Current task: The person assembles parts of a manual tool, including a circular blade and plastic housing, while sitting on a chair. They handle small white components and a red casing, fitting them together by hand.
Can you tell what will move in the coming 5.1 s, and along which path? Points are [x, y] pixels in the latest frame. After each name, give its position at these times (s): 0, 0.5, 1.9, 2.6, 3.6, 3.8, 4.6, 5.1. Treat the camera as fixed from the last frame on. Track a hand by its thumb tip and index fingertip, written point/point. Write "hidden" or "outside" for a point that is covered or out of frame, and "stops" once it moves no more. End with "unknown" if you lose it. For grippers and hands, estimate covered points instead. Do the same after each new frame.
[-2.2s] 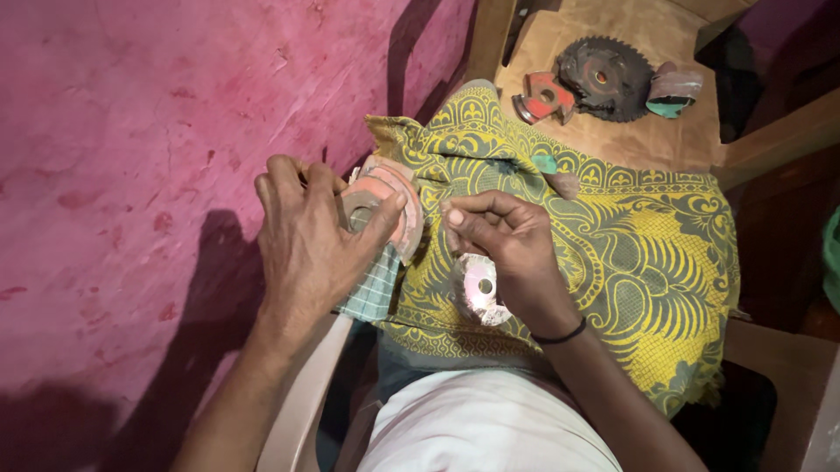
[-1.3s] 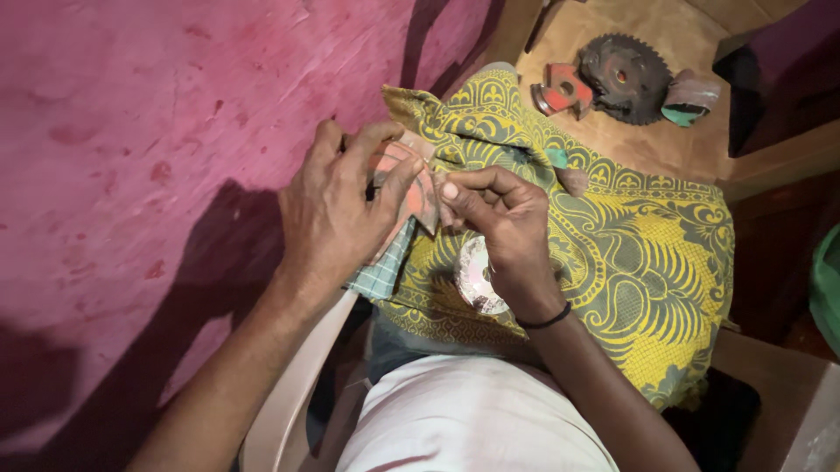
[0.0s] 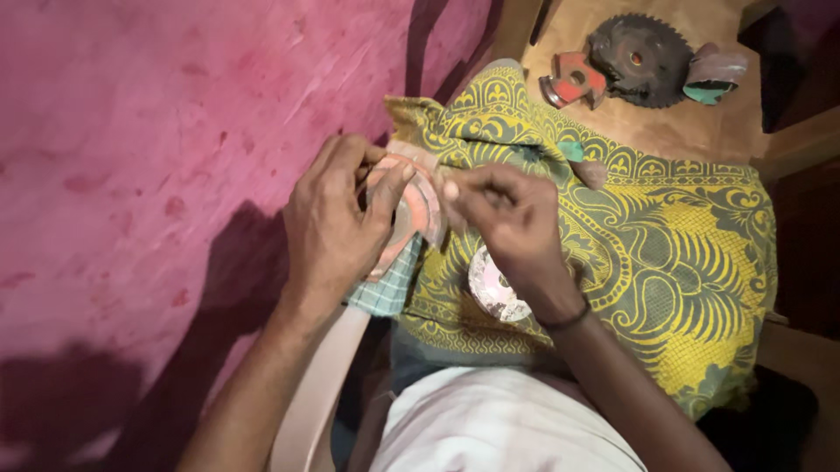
small brown sharpening stone: [451, 205] [459, 235] [436, 181] [451, 218] [445, 200] [422, 164] [431, 169] [418, 153]
left hand: [406, 165]/[380, 165] [402, 160]/[385, 161] [407, 171]/[402, 160] [402, 167]/[403, 160] [403, 187]/[393, 165] [408, 191]/[394, 169] [419, 190]/[383, 137] [419, 191]/[387, 131]
right hand: [448, 198]/[445, 199] [457, 205]/[453, 204] [439, 177]/[436, 174] [444, 202]/[442, 198] [440, 191]/[440, 192] [434, 168]/[435, 164] [432, 171]/[434, 164] [424, 158]/[424, 151]

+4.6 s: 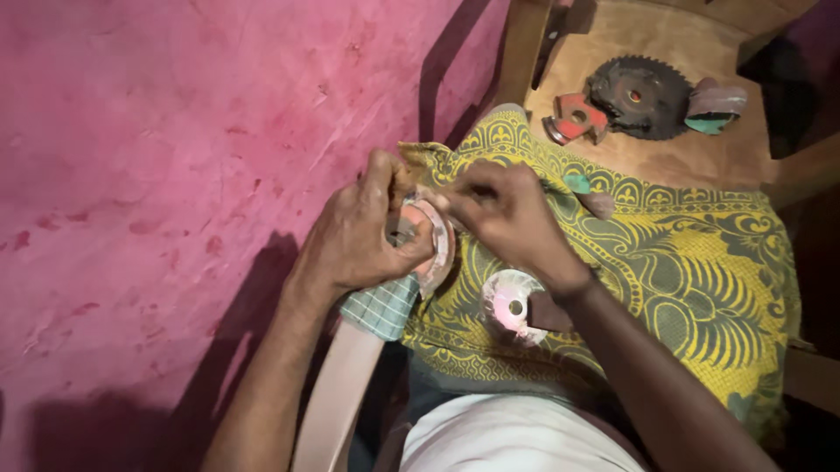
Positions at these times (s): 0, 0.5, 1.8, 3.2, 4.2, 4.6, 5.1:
small brown sharpening stone: [438, 202] [426, 188] [461, 239] [463, 252] [459, 246] [447, 223] [456, 237]
left hand: [428, 221]/[395, 176] [428, 221]/[399, 171] [414, 193]/[400, 167] [409, 192]/[398, 173] stops
right hand: [439, 204]/[441, 198] [431, 193]/[431, 187] [449, 220]/[448, 218] [458, 237]/[457, 237] [453, 230]/[452, 230] [445, 220]/[445, 218] [444, 221]/[443, 219]

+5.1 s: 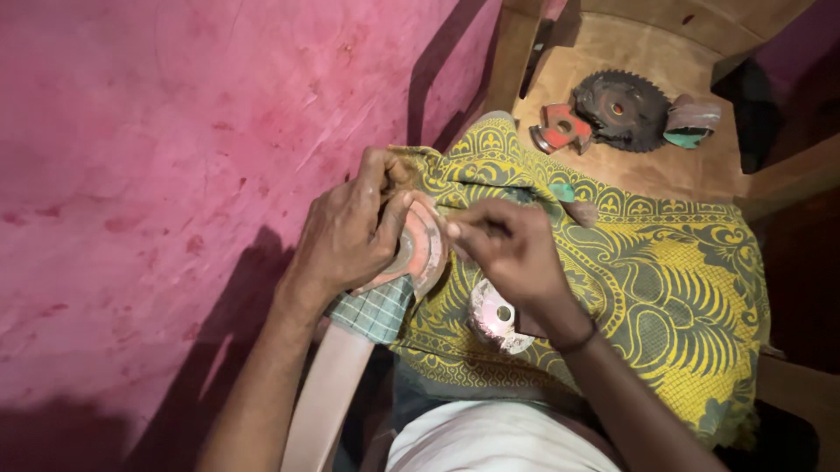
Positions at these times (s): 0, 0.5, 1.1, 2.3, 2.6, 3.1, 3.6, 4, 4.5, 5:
curved orange metal cutter: [408, 245] [406, 246] [404, 244] [408, 246] [404, 241] [403, 239] [404, 240] [408, 233] stops
small brown sharpening stone: [454, 241] [454, 248] [442, 221] [424, 197] [446, 225] [448, 230] [454, 239] [461, 247] [448, 219] [434, 200]
left hand: [407, 191]/[394, 170] [406, 192]/[394, 170] [400, 191]/[391, 170] [399, 187]/[376, 171] [398, 183]/[377, 168] [393, 182]/[374, 168] [392, 185]/[374, 173] [389, 177]/[370, 166] [385, 179]/[364, 165] [383, 180]/[363, 164]
right hand: [443, 225]/[441, 223] [449, 234]/[447, 231] [437, 212]/[436, 209] [429, 192]/[430, 196] [440, 216]/[441, 221] [445, 221]/[444, 221] [449, 227]/[446, 231] [453, 231]/[448, 227] [445, 212]/[442, 213] [435, 196]/[434, 198]

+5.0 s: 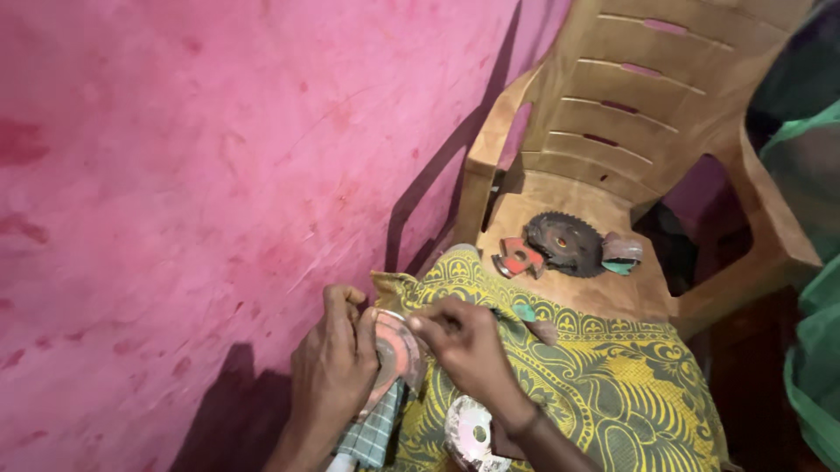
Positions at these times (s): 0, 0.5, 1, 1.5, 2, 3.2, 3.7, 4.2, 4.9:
small brown sharpening stone: [413, 329] [416, 334] [419, 338] [430, 352] [434, 368] [434, 356] [428, 345] [422, 355] [419, 334]
left hand: [371, 313]/[355, 299] [373, 313]/[357, 302] [373, 311]/[357, 302] [371, 310]/[355, 299] [372, 309]/[356, 297] [384, 318]/[371, 306] [405, 340]/[378, 308] [403, 339]/[376, 308] [406, 329]/[388, 306]
right hand: [415, 326]/[414, 328] [419, 329]/[418, 327] [423, 337]/[422, 331] [428, 343]/[428, 336] [433, 355]/[431, 353] [444, 343]/[428, 340] [437, 352]/[426, 342] [428, 355]/[424, 345] [424, 340]/[426, 346]

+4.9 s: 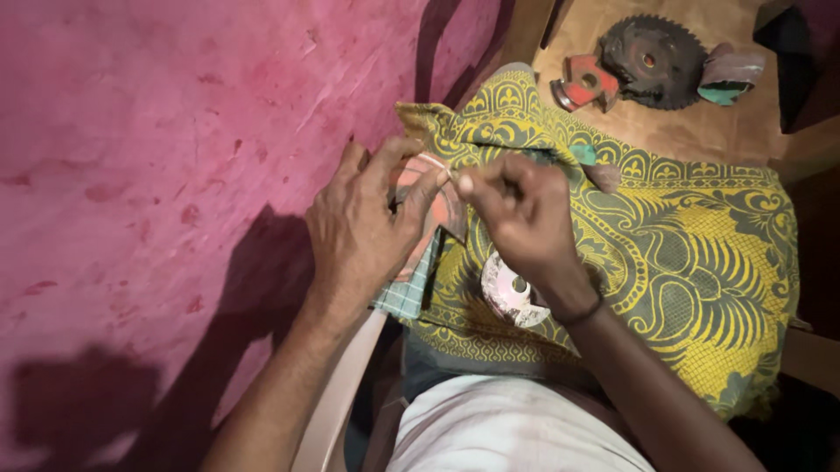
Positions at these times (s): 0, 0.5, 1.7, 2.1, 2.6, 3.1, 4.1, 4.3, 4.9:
small brown sharpening stone: [458, 181] [470, 226] [452, 174] [445, 167] [446, 168] [443, 168] [459, 191] [464, 228] [462, 199]
left hand: [441, 175]/[418, 144] [443, 174]/[413, 149] [439, 170]/[416, 152] [439, 169]/[417, 153] stops
right hand: [465, 189]/[467, 195] [475, 211]/[475, 216] [457, 178]/[459, 188] [450, 171]/[456, 181] [449, 172]/[452, 178] [452, 174]/[457, 186] [467, 192]/[473, 202] [471, 229]/[476, 233] [469, 204]/[477, 209]

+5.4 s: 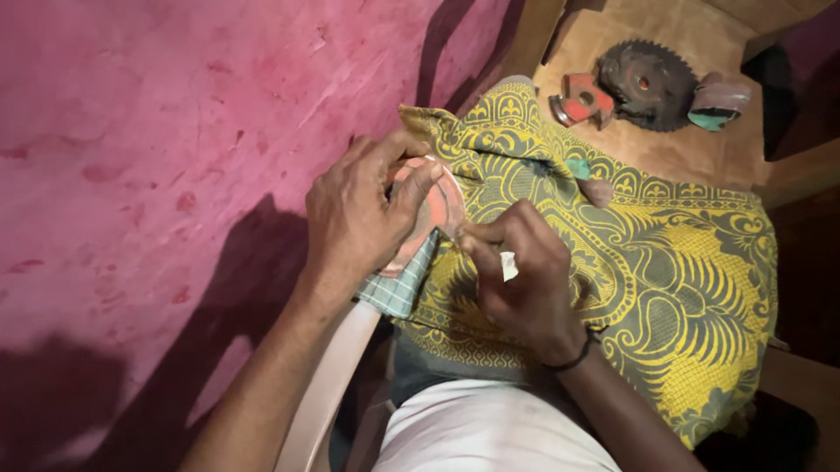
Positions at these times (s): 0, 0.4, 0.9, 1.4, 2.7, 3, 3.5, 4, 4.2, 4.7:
small brown sharpening stone: [459, 237] [458, 226] [456, 239] [459, 215] [458, 243] [452, 241] [501, 200] [469, 211] [467, 220] [456, 192]
left hand: [441, 163]/[420, 146] [437, 165]/[420, 145] [434, 169]/[418, 154] [435, 175]/[418, 156] [430, 170]/[414, 150] [425, 168]/[407, 149] [411, 152]/[388, 140] [429, 165]/[403, 145] [425, 165]/[397, 148] [421, 163]/[390, 150]
right hand: [463, 215]/[466, 212] [469, 220]/[476, 226] [471, 230]/[472, 234] [471, 230]/[475, 230] [465, 229]/[468, 225] [463, 238]/[467, 237] [504, 190]/[495, 193] [476, 192]/[468, 199] [469, 196]/[464, 203] [455, 179]/[454, 189]

